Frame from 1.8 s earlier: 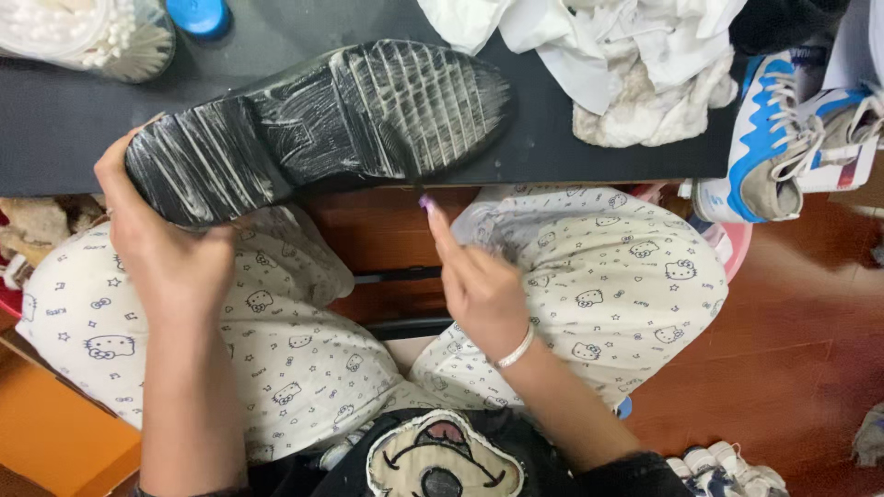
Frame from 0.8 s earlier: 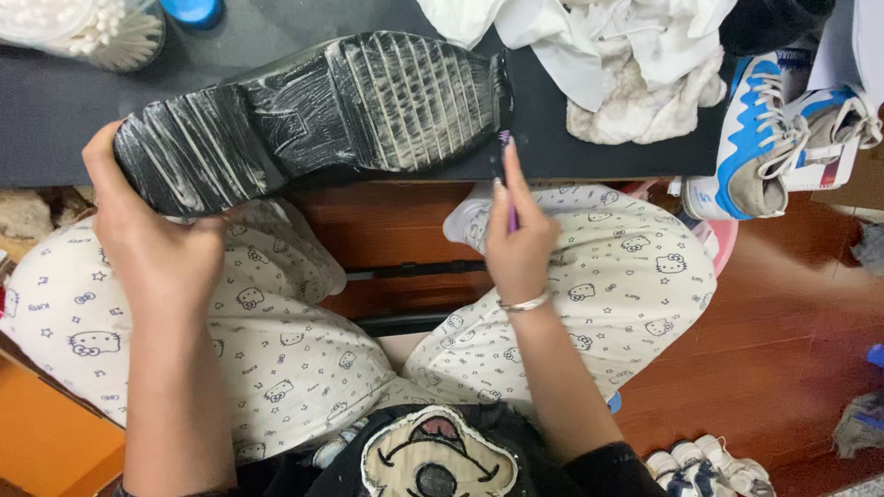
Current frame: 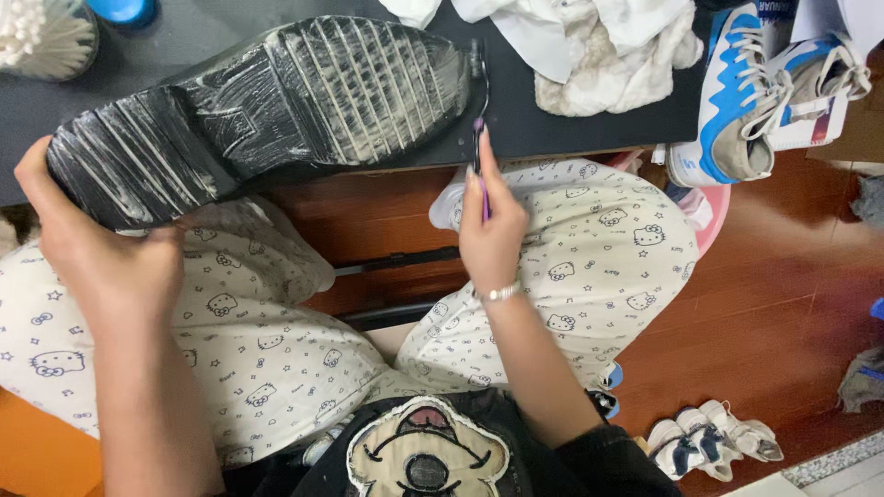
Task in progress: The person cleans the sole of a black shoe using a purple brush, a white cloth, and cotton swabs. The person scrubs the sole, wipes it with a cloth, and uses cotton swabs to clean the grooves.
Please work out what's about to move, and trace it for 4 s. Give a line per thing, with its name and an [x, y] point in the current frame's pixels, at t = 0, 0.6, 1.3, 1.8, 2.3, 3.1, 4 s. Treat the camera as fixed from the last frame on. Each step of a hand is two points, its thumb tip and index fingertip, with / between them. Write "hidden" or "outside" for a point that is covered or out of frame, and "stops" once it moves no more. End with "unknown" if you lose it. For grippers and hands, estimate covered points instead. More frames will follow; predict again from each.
black shoe: [262, 117] [266, 122] [273, 114] [268, 119] [291, 129] [265, 152] [294, 135]
purple and black toothbrush: [479, 128] [472, 131] [431, 214] [470, 192] [467, 176] [389, 193] [390, 216]
left hand: [196, 209]/[70, 155] [177, 215]/[78, 156] [201, 200]/[72, 127] [207, 204]/[86, 131] [234, 215]/[97, 141] [201, 227]/[88, 172] [227, 215]/[107, 142]
right hand: [474, 186]/[486, 142] [461, 186]/[467, 139] [450, 251]/[450, 213] [459, 239]/[466, 203] [468, 224]/[465, 180] [392, 243]/[368, 200] [417, 250]/[401, 209]

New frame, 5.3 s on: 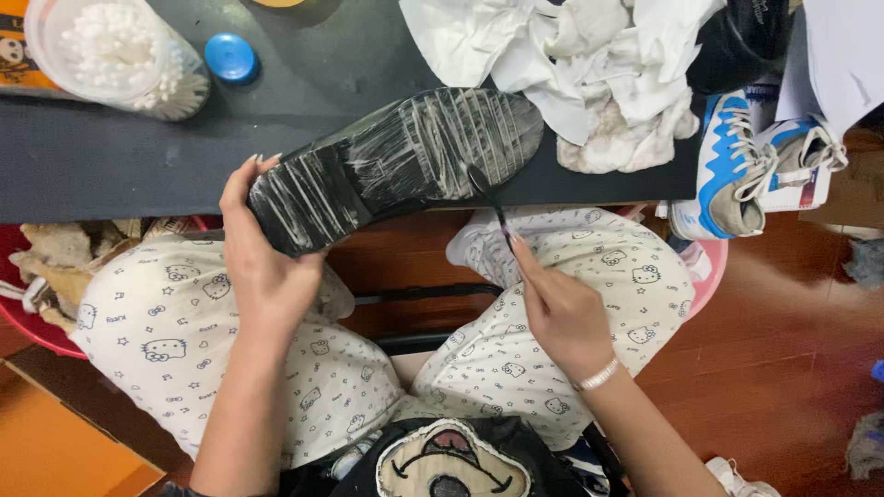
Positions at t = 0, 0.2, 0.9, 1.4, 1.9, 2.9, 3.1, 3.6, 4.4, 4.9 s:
black shoe: [394, 166] [396, 170] [363, 169] [372, 168] [382, 172] [358, 155] [358, 160] [372, 161] [387, 153] [391, 159]
purple and black toothbrush: [506, 229] [503, 187] [526, 207] [486, 194] [469, 207] [355, 262] [321, 235] [436, 217] [392, 226] [406, 195]
left hand: [327, 223]/[249, 158] [329, 230]/[254, 161] [294, 234]/[187, 160] [309, 229]/[203, 154] [317, 223]/[226, 165] [317, 230]/[173, 176] [317, 231]/[176, 177] [324, 230]/[194, 176] [334, 220]/[221, 176] [303, 232]/[232, 171]
right hand: [526, 273]/[514, 229] [513, 229]/[504, 187] [529, 241]/[529, 202] [500, 236]/[507, 195] [472, 251]/[470, 209] [395, 299]/[353, 262] [368, 289]/[329, 250] [450, 264]/[433, 224] [410, 266]/[403, 224] [429, 245]/[417, 205]

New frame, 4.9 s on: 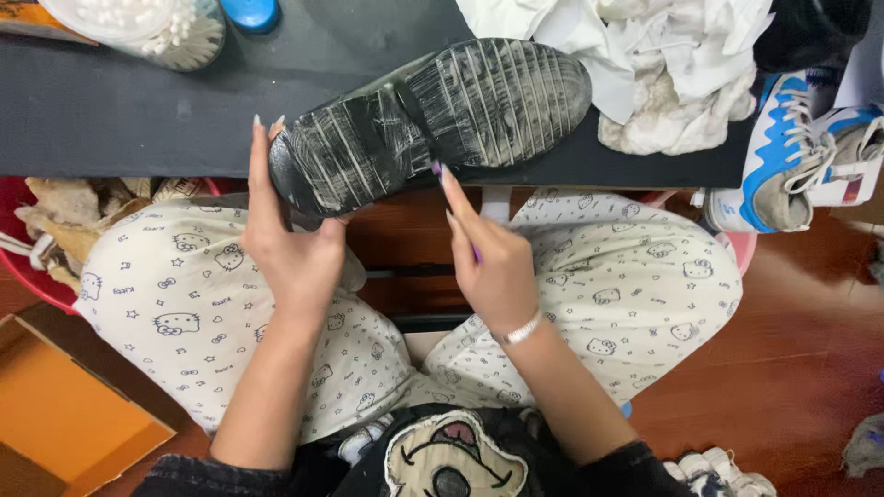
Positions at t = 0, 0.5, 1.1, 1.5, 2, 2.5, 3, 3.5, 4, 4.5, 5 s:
black shoe: [425, 127] [424, 131] [425, 130] [392, 127] [400, 126] [400, 119] [392, 122] [389, 121] [384, 122] stops
purple and black toothbrush: [438, 168] [443, 192] [466, 186] [487, 223] [491, 178] [492, 113] [515, 132] [545, 172] [558, 161] [573, 161] [532, 175]
left hand: [327, 202]/[257, 129] [328, 201]/[259, 128] [329, 201]/[263, 131] [322, 198]/[238, 121] [313, 191]/[246, 124] [303, 195]/[244, 122] [302, 197]/[240, 130] [310, 194]/[245, 132] [303, 195]/[239, 135] [301, 197]/[234, 138] [299, 197]/[229, 136]
right hand: [458, 223]/[450, 179] [456, 232]/[450, 195] [476, 233]/[470, 204] [499, 266]/[497, 229] [510, 236]/[500, 186] [508, 174]/[503, 120] [522, 186]/[523, 138] [550, 220]/[554, 176] [555, 207]/[564, 164] [565, 207]/[579, 169] [522, 212]/[532, 179]

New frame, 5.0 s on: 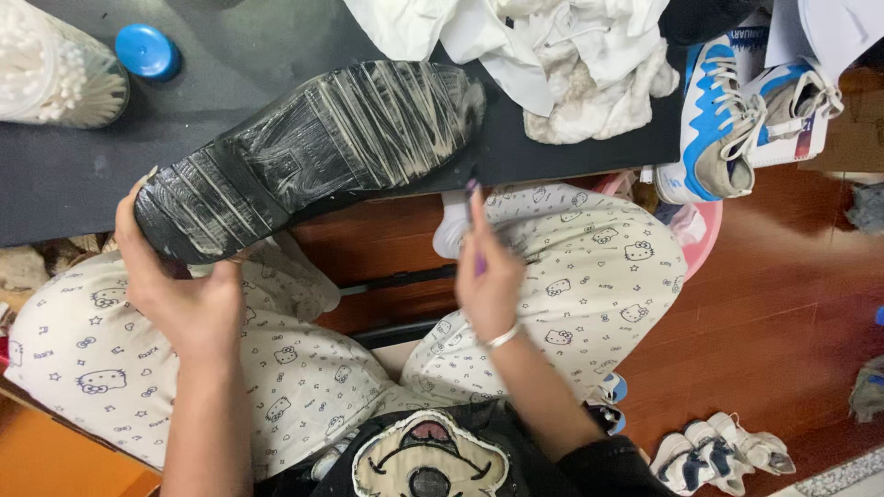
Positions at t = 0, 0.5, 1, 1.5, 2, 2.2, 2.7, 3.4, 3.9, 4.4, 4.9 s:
black shoe: [307, 155] [311, 162] [308, 159] [313, 162] [310, 161] [309, 162] [311, 160] [305, 168] [301, 165] [304, 170] [316, 181]
purple and black toothbrush: [472, 188] [394, 239] [442, 155] [378, 184] [442, 195] [447, 201] [366, 262] [404, 242] [453, 186] [477, 152] [429, 24]
left hand: [235, 242]/[145, 195] [231, 243]/[150, 189] [234, 239]/[153, 193] [234, 237]/[154, 196] [237, 242]/[157, 191] [240, 239]/[156, 194] [235, 241]/[156, 187] [237, 245]/[144, 192] [253, 240]/[151, 190] [253, 240]/[155, 184] [270, 258]/[153, 185]
right hand: [469, 225]/[473, 191] [406, 276]/[404, 240] [456, 204]/[457, 163] [414, 225]/[390, 190] [451, 232]/[449, 197] [451, 247]/[449, 212] [389, 298]/[381, 268] [416, 276]/[420, 247] [475, 228]/[477, 187] [524, 177]/[495, 148] [572, 32]/outside

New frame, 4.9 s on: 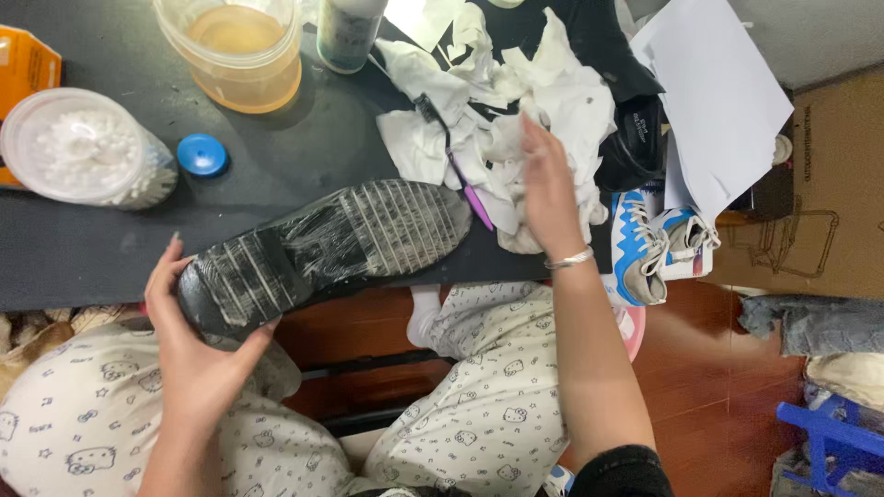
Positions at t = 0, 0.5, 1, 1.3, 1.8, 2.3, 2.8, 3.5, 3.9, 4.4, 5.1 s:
black shoe: [322, 253] [316, 244] [322, 247] [325, 252] [312, 255] [314, 254] [337, 243] [367, 227] [350, 234] [330, 248] [304, 268]
stained white cloth: [532, 193] [546, 188] [639, 171] [643, 203] [446, 176] [413, 204] [474, 244] [343, 224] [523, 258] [515, 199] [393, 213]
left hand: [274, 320]/[180, 252] [274, 316]/[195, 245] [281, 312]/[217, 248] [281, 314]/[203, 254] [277, 316]/[200, 261] [272, 307]/[206, 261] [297, 307]/[216, 256] [330, 301]/[249, 250] [304, 292]/[246, 253] [262, 291]/[219, 264] [258, 310]/[211, 269]
right hand: [531, 152]/[525, 116] [519, 249]/[548, 218] [712, 198]/[706, 168] [719, 214]/[694, 169] [435, 207]/[444, 182] [389, 254]/[392, 234] [511, 259]/[511, 229] [377, 276]/[366, 232] [570, 253]/[553, 218] [543, 200]/[543, 191] [397, 239]/[378, 224]

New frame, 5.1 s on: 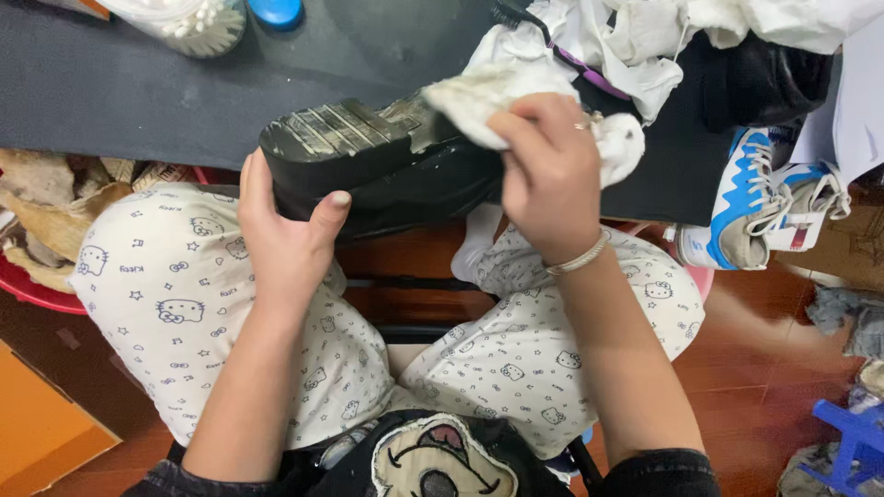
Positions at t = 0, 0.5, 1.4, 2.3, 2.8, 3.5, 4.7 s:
black shoe: [401, 163] [386, 159] [412, 155] [438, 157] [412, 156] [418, 155] [430, 163]
stained white cloth: [525, 110] [456, 136] [690, 73] [399, 122] [593, 88] [476, 122] [399, 57]
left hand: [353, 195]/[299, 145] [283, 191]/[293, 145] [374, 216]/[295, 151] [382, 231]/[318, 158] [353, 204]/[301, 143] [358, 205]/[301, 146] [362, 223]/[309, 138]
right hand: [510, 148]/[498, 124] [417, 176]/[406, 151] [835, 51]/[778, 34] [441, 183]/[413, 149] [556, 141]/[561, 113] [544, 173]/[540, 136] [446, 173]/[409, 109]

